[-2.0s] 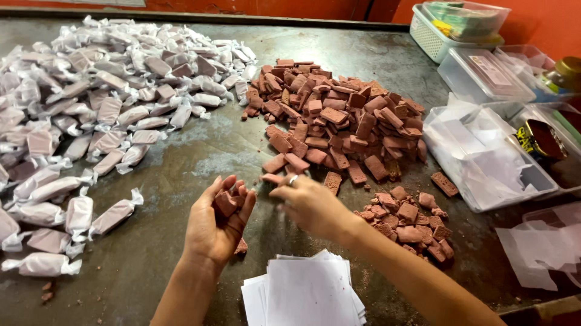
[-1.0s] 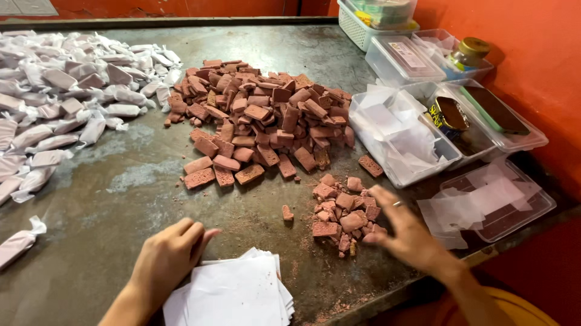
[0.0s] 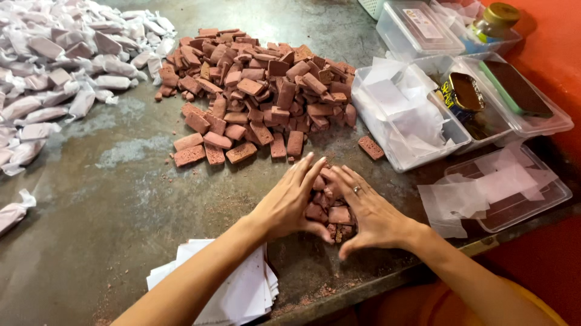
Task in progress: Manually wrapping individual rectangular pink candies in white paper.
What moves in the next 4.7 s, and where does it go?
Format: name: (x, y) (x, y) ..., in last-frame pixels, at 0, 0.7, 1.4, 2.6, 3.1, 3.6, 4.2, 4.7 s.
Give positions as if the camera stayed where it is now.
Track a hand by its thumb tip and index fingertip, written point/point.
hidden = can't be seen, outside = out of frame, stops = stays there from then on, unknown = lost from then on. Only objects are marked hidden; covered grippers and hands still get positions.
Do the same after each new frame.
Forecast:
heap of broken pink candy pieces: (329, 206) (340, 161) outside hidden hidden hidden hidden hidden
left hand: (330, 246)/(326, 159) (333, 142)/(323, 137) outside outside outside outside outside/(116, 324) outside/(94, 324)
right hand: (338, 266)/(331, 173) (342, 148)/(337, 143) outside outside (329, 247)/(356, 183) (300, 158)/(297, 144) (288, 132)/(307, 105) (317, 118)/(311, 114)

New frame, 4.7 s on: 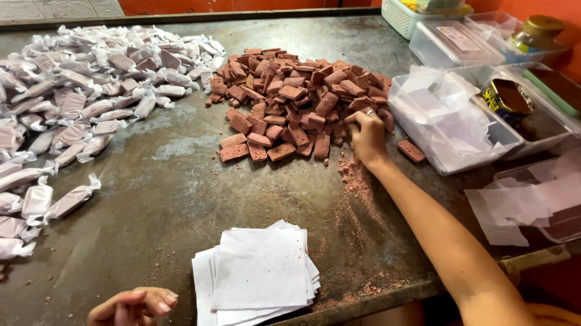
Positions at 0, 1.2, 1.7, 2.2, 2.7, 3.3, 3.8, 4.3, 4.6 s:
left hand: (120, 306)/(144, 297) (130, 319)/(147, 303) outside/(140, 305) (118, 320)/(142, 307) (114, 324)/(142, 309) (237, 231)/(242, 217) (334, 162)/(326, 158) (323, 147)/(315, 149) (308, 144)/(307, 140)
right hand: (352, 125)/(346, 121) (325, 130)/(323, 115) (347, 141)/(346, 140) (340, 119)/(340, 120) (331, 138)/(316, 131) (349, 158)/(338, 151) (353, 202)/(353, 152) (331, 196)/(334, 163) (336, 187)/(334, 177)

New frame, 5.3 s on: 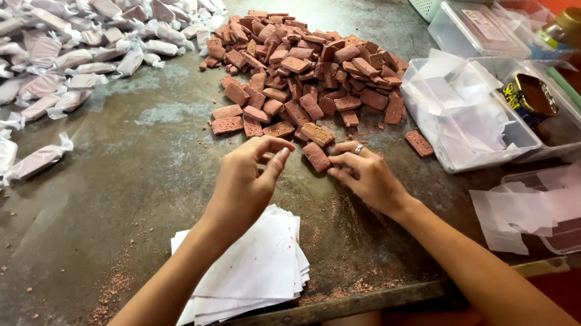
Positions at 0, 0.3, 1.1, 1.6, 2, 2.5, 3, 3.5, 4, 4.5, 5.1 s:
small bunch of candy fragments and crumbs: (363, 163) (368, 161) (362, 179) (365, 171) (368, 162) (361, 169) (361, 169) (361, 169) (349, 173) (341, 175) (415, 139)
left hand: (285, 153)/(295, 150) (293, 167)/(301, 167) (288, 162)/(296, 162) (286, 163)/(294, 163) (291, 162)/(300, 161) (285, 157)/(294, 157) (288, 159)/(297, 158) (313, 180)/(311, 152) (369, 143)/(358, 137) (325, 128)/(323, 135) (389, 199)/(364, 145)
right hand: (332, 173)/(330, 164) (357, 151)/(365, 151) (326, 138)/(316, 126) (330, 154)/(317, 160) (340, 190)/(356, 124) (329, 118)/(319, 90) (347, 129)/(326, 128) (372, 159)/(360, 139) (336, 211)/(351, 143) (337, 180)/(335, 164) (413, 111)/(410, 118)

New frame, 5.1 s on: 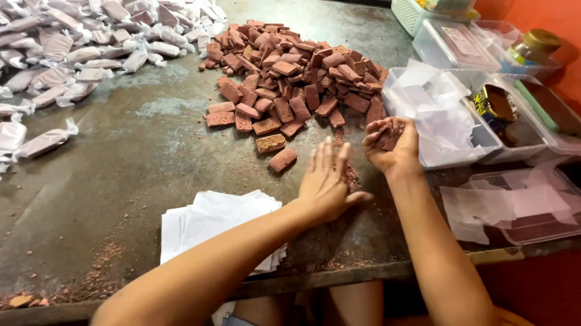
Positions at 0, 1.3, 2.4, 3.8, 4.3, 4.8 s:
left hand: (368, 193)/(347, 144) outside (26, 304)/(19, 294) (262, 147)/(263, 138) (273, 159)/(264, 124) (272, 161)/(265, 119)

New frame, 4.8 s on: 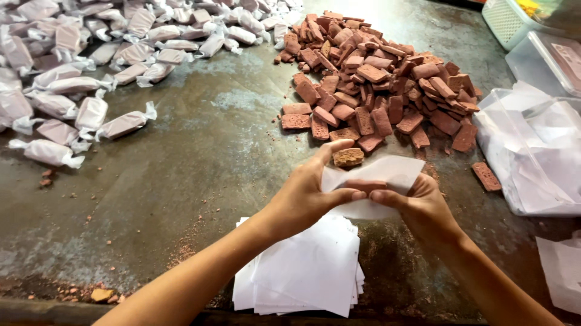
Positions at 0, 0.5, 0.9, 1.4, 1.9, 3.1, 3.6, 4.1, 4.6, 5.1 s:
rectangular pink candy: (366, 186) (368, 189) (367, 190) (379, 193) (374, 176) (392, 190) hidden hidden hidden hidden
white wrapping paper sheet: (370, 184) (370, 186) (369, 188) (380, 186) (364, 175) (380, 193) hidden hidden hidden hidden
rectangular pink candy: (486, 177) (486, 177) (486, 177) (486, 177) (486, 177) (486, 177) (473, 173) (461, 170) (386, 171) (354, 199)
white wrapping paper sheet: hidden hidden hidden hidden hidden hidden hidden (325, 225) (344, 204) (365, 195)
left hand: (362, 196)/(355, 143) (358, 199)/(360, 149) (363, 195)/(359, 142) (377, 216)/(380, 187) (362, 187)/(349, 190) (365, 205)/(344, 208) (327, 212)/(325, 188) (319, 195)/(307, 200) (331, 171)/(321, 176) (355, 201)/(348, 156)
right hand: (364, 196)/(365, 180) (370, 198)/(370, 184) (371, 196)/(370, 186) (381, 199)/(370, 193) (401, 208)/(374, 157) (401, 186)/(414, 187) (467, 173)/(475, 164) (462, 184)/(469, 173) (407, 184)/(398, 163) (378, 203)/(367, 194)

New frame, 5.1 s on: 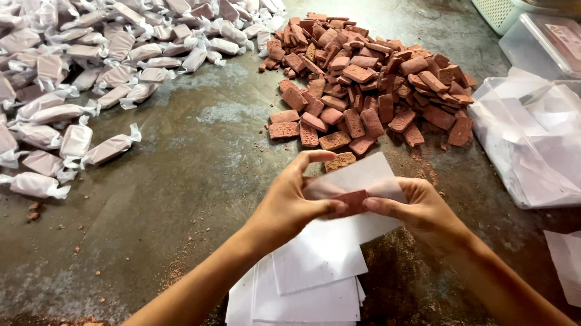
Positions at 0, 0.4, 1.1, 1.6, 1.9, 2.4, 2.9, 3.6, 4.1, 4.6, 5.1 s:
rectangular pink candy: (346, 204) (348, 194) (361, 198) (363, 200) (360, 201) (385, 174) (433, 139) (419, 151) (449, 142) (432, 152) (414, 145)
white wrapping paper sheet: (356, 199) (348, 193) (366, 194) (367, 199) (361, 197) (378, 196) (420, 158) (420, 160) (440, 145) (427, 152) (408, 159)
left hand: (344, 207)/(335, 161) (338, 186)/(326, 156) (354, 198)/(344, 165) (356, 203)/(346, 165) (354, 207)/(342, 170) (361, 205)/(333, 173) (411, 154)/(382, 144) (418, 137)/(400, 121) (457, 146)/(463, 127) (473, 174)/(443, 121) (402, 169)/(380, 181)
right hand: (370, 206)/(359, 197) (378, 194)/(359, 196) (377, 210)/(375, 195) (380, 212)/(381, 195) (379, 216)/(374, 198) (395, 190)/(391, 189) (428, 163)/(421, 157) (422, 181)/(417, 174) (443, 177)/(428, 173) (439, 184)/(439, 150) (445, 171)/(468, 155)

